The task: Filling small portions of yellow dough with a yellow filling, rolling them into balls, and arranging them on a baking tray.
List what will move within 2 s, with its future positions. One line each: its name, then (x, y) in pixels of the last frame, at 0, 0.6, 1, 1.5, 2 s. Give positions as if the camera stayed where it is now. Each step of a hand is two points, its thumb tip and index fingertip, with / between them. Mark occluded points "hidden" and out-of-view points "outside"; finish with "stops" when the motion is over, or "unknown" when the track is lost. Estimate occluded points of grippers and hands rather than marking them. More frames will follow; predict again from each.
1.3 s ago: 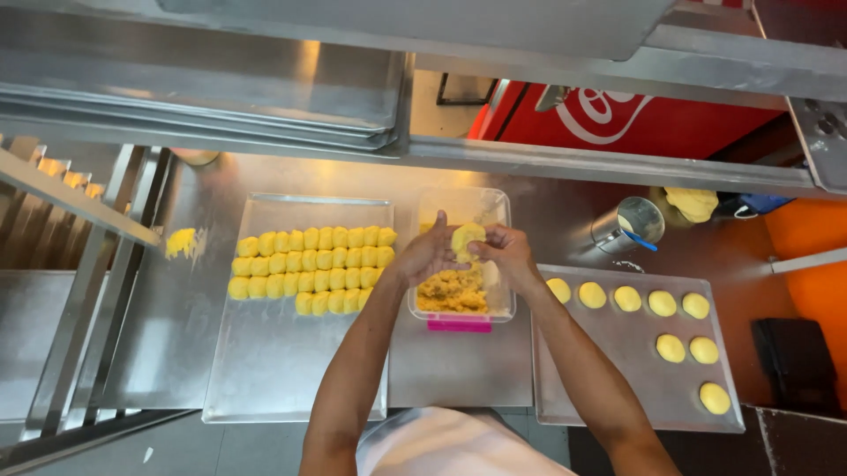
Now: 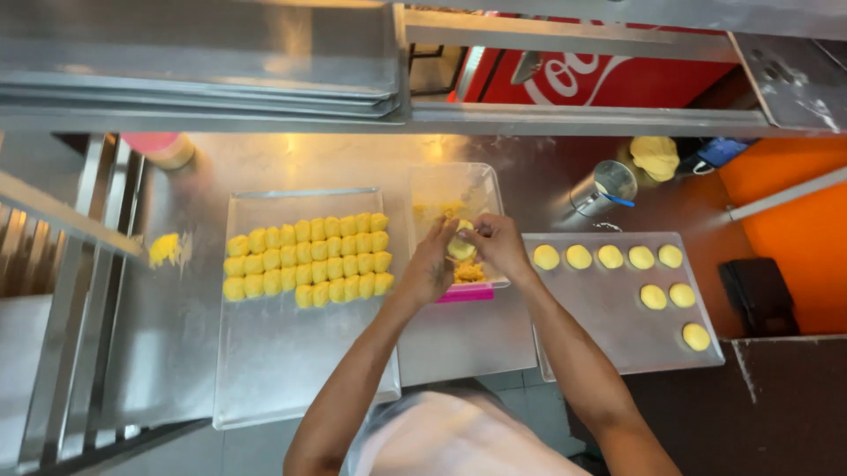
small yellow dough portion: (461, 245) (543, 283) (621, 330) (499, 353) (491, 349)
left hand: (450, 267)/(458, 219) (542, 284)/(552, 261) (629, 379)/(656, 346) (496, 366)/(495, 344) (486, 343)/(486, 343)
right hand: (463, 231)/(466, 229) (541, 298)/(543, 270) (622, 347)/(630, 329) (535, 356)/(529, 344) (504, 348)/(495, 338)

